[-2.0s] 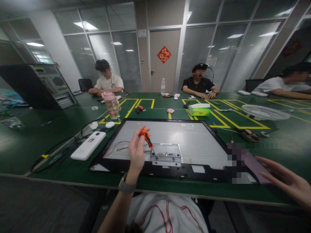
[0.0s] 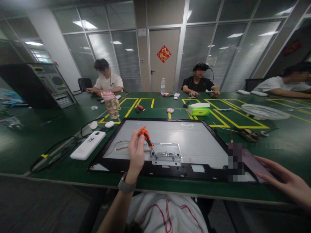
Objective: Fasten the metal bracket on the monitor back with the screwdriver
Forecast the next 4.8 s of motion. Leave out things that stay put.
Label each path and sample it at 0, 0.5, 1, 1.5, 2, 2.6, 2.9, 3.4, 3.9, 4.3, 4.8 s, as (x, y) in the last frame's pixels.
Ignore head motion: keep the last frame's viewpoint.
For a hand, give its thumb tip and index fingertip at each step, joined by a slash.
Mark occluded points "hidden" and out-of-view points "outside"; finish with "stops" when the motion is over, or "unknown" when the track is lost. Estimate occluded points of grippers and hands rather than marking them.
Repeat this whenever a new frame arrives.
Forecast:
orange and black screwdriver: (148, 140) (149, 140) (148, 141) (150, 141) (154, 142) (152, 139) (152, 139) (150, 142) (149, 140) (165, 144) (167, 146)
left hand: (143, 135)/(145, 127) (144, 135)/(145, 127) (146, 136)/(147, 129) (145, 137)/(147, 128) (155, 135)/(156, 130) (149, 131)/(152, 126) (148, 131)/(151, 126) (149, 133)/(150, 127) (147, 134)/(144, 127) (162, 139)/(160, 132) (166, 142)/(165, 135)
right hand: (259, 172)/(255, 159) (261, 170)/(256, 158) (262, 166)/(259, 157) (188, 165)/(185, 153) (180, 163)/(173, 146) stops

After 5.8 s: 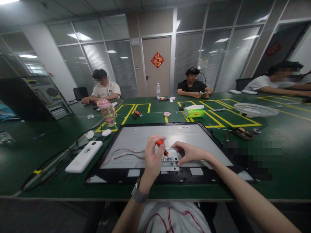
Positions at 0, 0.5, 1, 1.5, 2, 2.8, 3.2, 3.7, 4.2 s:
left hand: (160, 142)/(164, 139) (156, 142)/(159, 135) (156, 144)/(160, 135) (159, 144)/(160, 134) (161, 145)/(163, 139) (160, 144)/(160, 137) (157, 143)/(158, 135) (156, 144)/(158, 135) (158, 143)/(160, 138)

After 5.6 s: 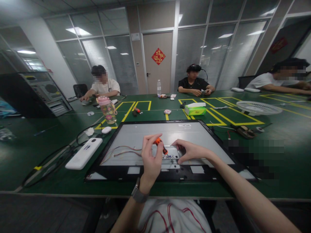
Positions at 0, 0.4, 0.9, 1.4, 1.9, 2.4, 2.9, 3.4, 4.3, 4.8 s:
left hand: (160, 143)/(162, 136) (159, 142)/(160, 135) (157, 142)/(160, 134) (162, 143)/(162, 136) (160, 141)/(160, 133) (158, 141)/(160, 134) (158, 140)/(161, 135) (154, 139)/(156, 131) (158, 139)/(157, 133) (159, 140)/(156, 134)

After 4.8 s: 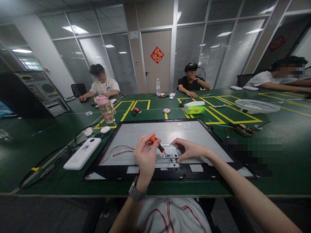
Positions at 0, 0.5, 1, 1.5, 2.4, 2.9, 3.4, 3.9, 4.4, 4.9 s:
orange and black screwdriver: (160, 147) (161, 147) (162, 148) (160, 147) (140, 143) (141, 145) (148, 144) (145, 144) stops
left hand: (158, 139)/(155, 133) (162, 141)/(158, 135) (161, 141)/(159, 133) (158, 139)/(157, 133) (139, 139)/(129, 131) (142, 140)/(134, 133) (146, 136)/(145, 131) (144, 135)/(145, 130) (141, 135)/(141, 132) (139, 136)/(142, 129)

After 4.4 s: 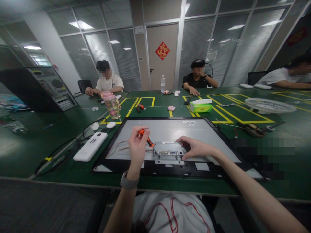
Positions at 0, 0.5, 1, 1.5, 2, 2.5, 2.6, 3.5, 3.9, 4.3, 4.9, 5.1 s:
left hand: (147, 131)/(147, 128) (145, 132)/(148, 125) (140, 129)/(147, 125) (149, 132)/(146, 129) (148, 132)/(147, 127) (145, 133)/(146, 130) (142, 132)/(146, 128) (144, 132)/(146, 126) (142, 131)/(146, 127) (143, 131)/(146, 125) (147, 132)/(147, 129) (145, 133)/(148, 131)

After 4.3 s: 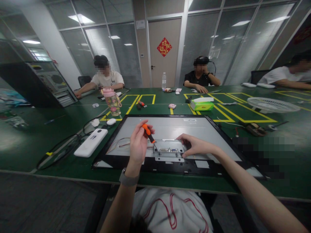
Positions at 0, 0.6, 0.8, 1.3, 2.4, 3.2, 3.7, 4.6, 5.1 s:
orange and black screwdriver: (150, 137) (149, 139) (149, 141) (151, 138) (133, 136) (125, 142) stops
silver metal bracket: (169, 150) (169, 150) (169, 150) (169, 150) (169, 150) (169, 150) (168, 143) (169, 149) (169, 150)
left hand: (144, 128)/(147, 122) (148, 129)/(148, 126) (145, 130)/(149, 128) (147, 131)/(149, 123) (131, 132)/(129, 135) (156, 156)/(161, 142) (157, 147)/(161, 134) (156, 154)/(161, 139) (155, 154)/(161, 142)
right hand: (182, 158)/(177, 143) (182, 158)/(177, 143) (182, 158)/(177, 143) (182, 158)/(177, 143) (182, 158)/(177, 143) (182, 157)/(176, 143) (181, 147)/(175, 134) (183, 155)/(179, 141) (183, 156)/(178, 143)

